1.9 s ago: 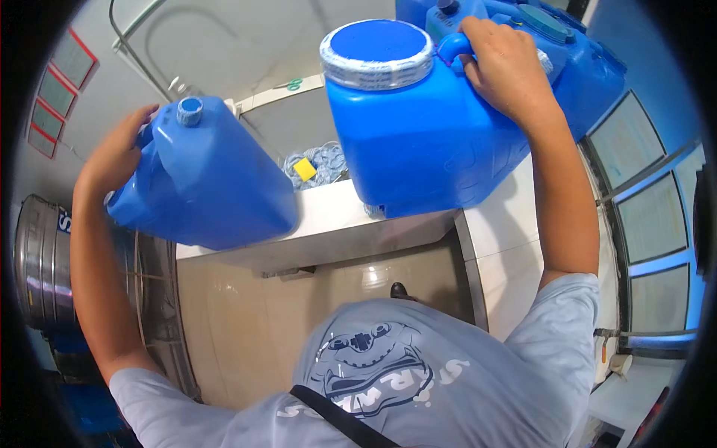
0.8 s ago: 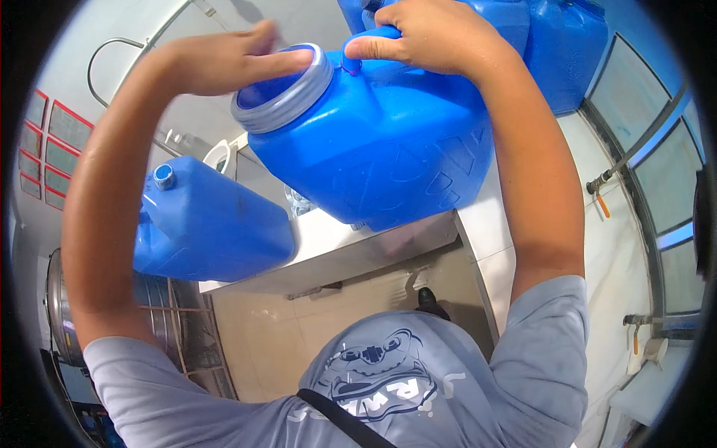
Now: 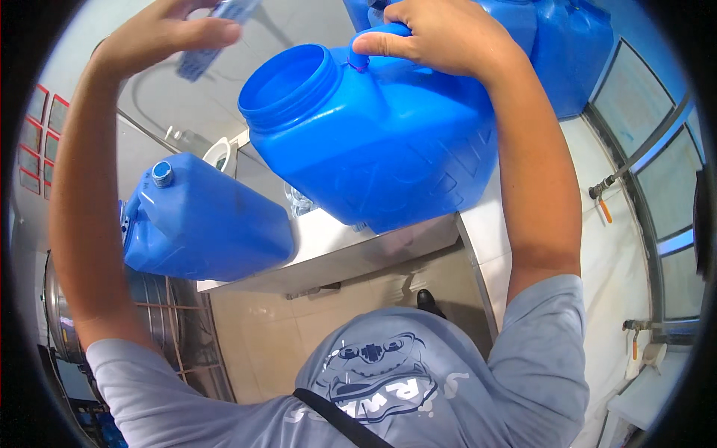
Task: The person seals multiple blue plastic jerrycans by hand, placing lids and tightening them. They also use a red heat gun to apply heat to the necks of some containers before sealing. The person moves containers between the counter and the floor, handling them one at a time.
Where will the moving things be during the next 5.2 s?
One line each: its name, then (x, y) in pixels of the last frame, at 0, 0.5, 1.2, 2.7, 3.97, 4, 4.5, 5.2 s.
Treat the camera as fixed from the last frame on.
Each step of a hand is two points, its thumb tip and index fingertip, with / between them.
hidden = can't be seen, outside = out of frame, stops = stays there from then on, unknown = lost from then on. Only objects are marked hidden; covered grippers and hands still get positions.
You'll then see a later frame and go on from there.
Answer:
bright blue jerrycan with GT print: (379, 137) (379, 133) (383, 139) (503, 195) (577, 153) (579, 151) (614, 143) (581, 177)
blue screw lid with white printed seal: (215, 36) (288, 82) (287, 85) (539, 361) (606, 316) (606, 316) (621, 331) (645, 215)
left hand: (246, 40)/outside outside (327, 68)/(325, 12) (540, 396)/(587, 364) (583, 313)/(595, 312) (582, 310)/(593, 310) (622, 277)/(648, 262) (633, 70)/(629, 84)
right hand: (361, 46)/(406, 34) (362, 45)/(408, 35) (369, 18)/(411, 40) (569, 332)/(565, 313) (588, 299)/(602, 291) (586, 298)/(601, 291) (625, 329)/(626, 311) (637, 218)/(642, 205)

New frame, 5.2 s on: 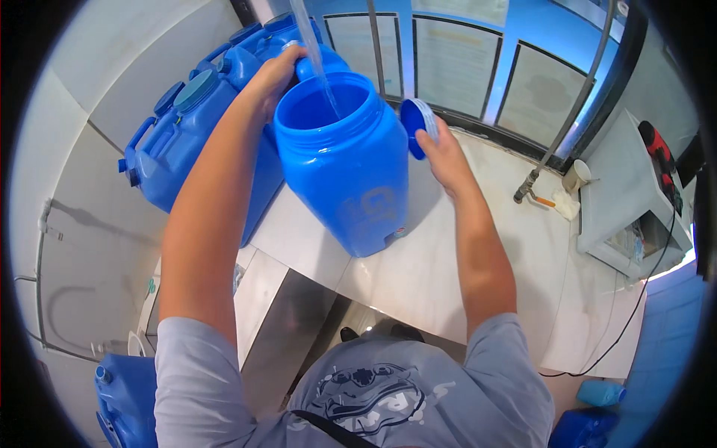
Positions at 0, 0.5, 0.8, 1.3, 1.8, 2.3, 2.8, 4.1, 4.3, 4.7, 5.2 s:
bright blue jerrycan with GT print: (345, 162) (340, 144) (355, 153) stops
paler blue jerrycan: (125, 401) (125, 401) (125, 401) (125, 401) (125, 401) (131, 424) (111, 412) hidden hidden (96, 362) (143, 351)
blue screw lid with white printed seal: (417, 127) (449, 218) stops
darker blue screw lid with torn seal: hidden hidden hidden (108, 433) (108, 433) (116, 437) hidden hidden hidden (147, 442) (173, 368)
white and red toothbrush: hidden hidden hidden hidden hidden hidden hidden (165, 398) (146, 343) (127, 261) (151, 295)
left hand: (306, 48)/(313, 62) (314, 40)/(318, 50) (213, 161)/(222, 157) (256, 430)/(255, 420) outside (99, 415)/(83, 398) unknown
right hand: (420, 135)/(422, 119) (431, 246)/(439, 214) (519, 290)/(540, 272) (318, 286)/(319, 260) (173, 297)/(180, 286) (183, 345)/(183, 335) (233, 336)/(240, 328) (169, 387)/(169, 384) (150, 340)/(155, 335) (143, 260)/(145, 259) (151, 289)/(151, 288)

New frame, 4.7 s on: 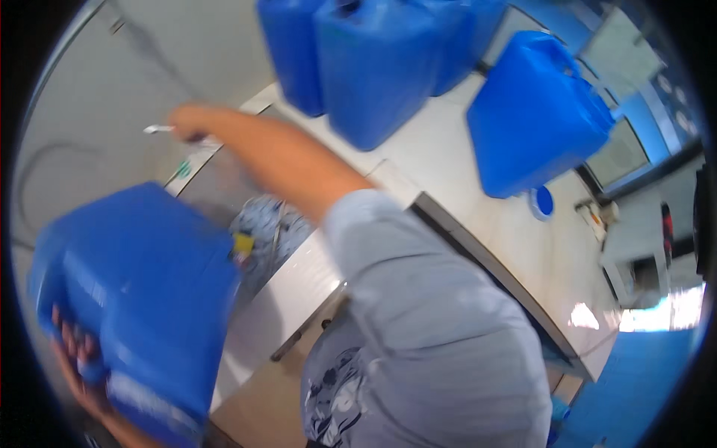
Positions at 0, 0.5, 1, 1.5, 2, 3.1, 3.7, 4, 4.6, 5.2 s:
paler blue jerrycan: (140, 302) (194, 260) (173, 252) (188, 243) (179, 226) (264, 240) (234, 210) (161, 186) (148, 252) (134, 213)
darker blue screw lid with torn seal: (155, 414) (260, 301) (251, 304) (288, 243) (307, 218) (413, 268) (391, 236) (415, 195) (388, 213) (388, 213)
white and red toothbrush: (166, 129) (253, 173) (226, 230) (308, 155) (317, 161) (452, 220) (419, 179) (429, 153) (315, 186) (295, 207)
left hand: (56, 332)/(61, 306) (151, 295)/(154, 269) (137, 307)/(141, 268) (217, 270)/(188, 245) (292, 234)/(272, 221) (388, 286)/(373, 263) (364, 232)/(355, 221) (326, 203)/(309, 194) (293, 240)/(281, 230) (298, 234)/(292, 215)
right hand: (192, 133)/(193, 133) (262, 161)/(259, 161) (250, 198)/(224, 217) (304, 175)/(310, 180) (296, 207)/(322, 173) (393, 285)/(427, 232) (365, 260)/(403, 198) (395, 226)/(428, 176) (306, 226)/(314, 215) (280, 233)/(282, 234)

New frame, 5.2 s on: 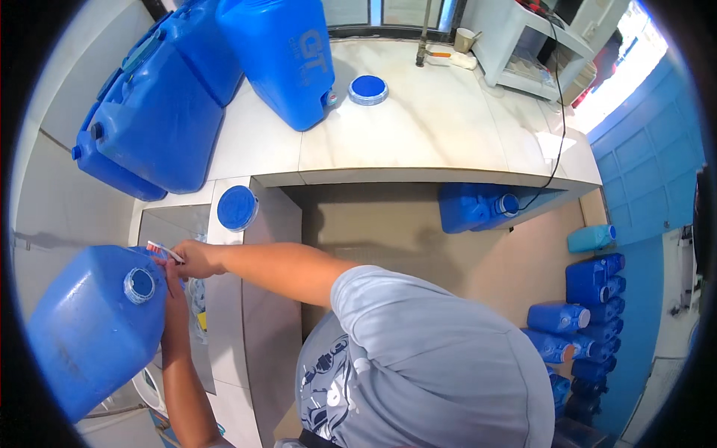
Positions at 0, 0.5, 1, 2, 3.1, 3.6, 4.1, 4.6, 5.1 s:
paler blue jerrycan: (95, 325) (82, 334) (185, 278) (460, 63) (439, 29) (448, 37) stops
blue screw lid with white printed seal: (367, 90) (367, 90) (367, 90) (367, 90) (367, 90) (362, 79) (394, 105) (424, 123) (497, 126)
darker blue screw lid with torn seal: (236, 207) (236, 207) (236, 207) (236, 207) (236, 207) (236, 207) (236, 207) (236, 207) (255, 173)
white and red toothbrush: (168, 253) (313, 170) (481, 148) (502, 108) hidden (523, 142) (521, 136) (427, 131) (482, 119)
left hand: (168, 266)/(161, 258) (106, 294)/(94, 287) (54, 300)/(64, 281) outside (488, 76)/(439, 35) (393, 115)/(365, 93) (414, 151)/(390, 123) (371, 167)/(346, 140) (272, 187)/(235, 178)
right hand: (171, 276)/(175, 276) (326, 180)/(327, 168) (488, 154)/(490, 151) (495, 97)/(480, 92) (458, 31)/(446, 31) (527, 142)/(525, 131) (511, 154)/(522, 140) (428, 150)/(430, 123) (488, 151)/(494, 130)

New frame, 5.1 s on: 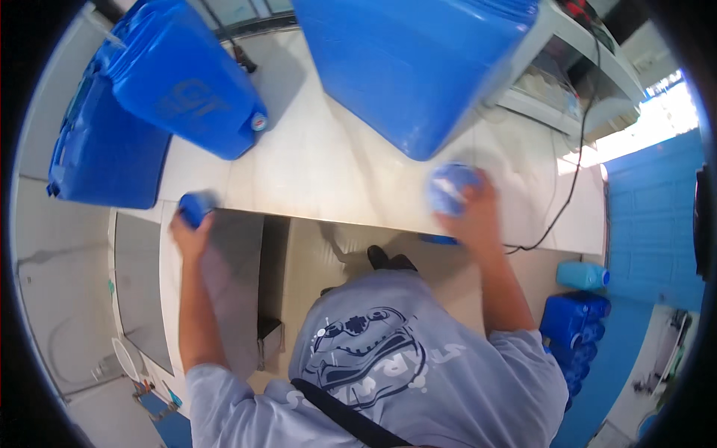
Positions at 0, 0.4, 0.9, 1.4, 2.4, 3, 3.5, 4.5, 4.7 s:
blue screw lid with white printed seal: (454, 188) (492, 181) (501, 188) stops
darker blue screw lid with torn seal: (195, 208) (315, 162) (292, 179) stops
white and red toothbrush: (436, 174) (497, 170) (346, 184) hidden hidden hidden hidden hidden hidden
left hand: (213, 218)/(182, 206) (330, 184)/(303, 148) (257, 313)/(248, 312) (319, 372)/(321, 376) (392, 349)/(404, 349) (401, 314)/(415, 311) (386, 340)/(397, 343) (392, 361)/(398, 359) (384, 383)/(388, 383)
right hand: (438, 212)/(456, 184) (477, 189)/(496, 182) (376, 205)/(361, 182) (244, 289)/(232, 287) (201, 369)/(196, 379) (209, 388)/(199, 384) (210, 383)/(200, 379) (225, 398)/(222, 395) (204, 392)/(202, 390)

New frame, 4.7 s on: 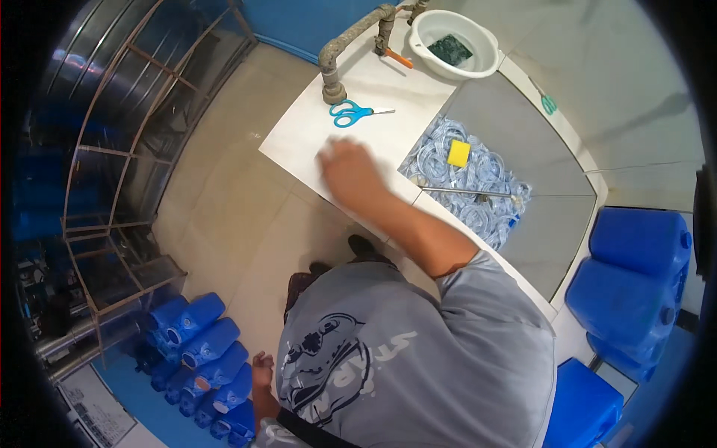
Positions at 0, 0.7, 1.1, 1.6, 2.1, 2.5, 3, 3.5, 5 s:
yellow sponge: (458, 153) (458, 153) (458, 153) (458, 153) (458, 153) (458, 153) (456, 150) (505, 156) (598, 152)
left hand: (267, 354)/(263, 349) (314, 129)/(313, 101) (219, 123)/(214, 115) (211, 193)/(214, 189) (234, 242)/(239, 232) (287, 186)/(288, 175) (337, 159)/(332, 144) (326, 153)/(323, 141) (343, 142)/(336, 132)
right hand: (331, 170)/(334, 160) (333, 154)/(342, 128) (405, 240)/(429, 214) (528, 327)/(545, 334) (539, 189)/(544, 182) (559, 134)/(550, 138) (448, 157)/(458, 148) (499, 161)/(507, 157) (584, 149)/(583, 150)

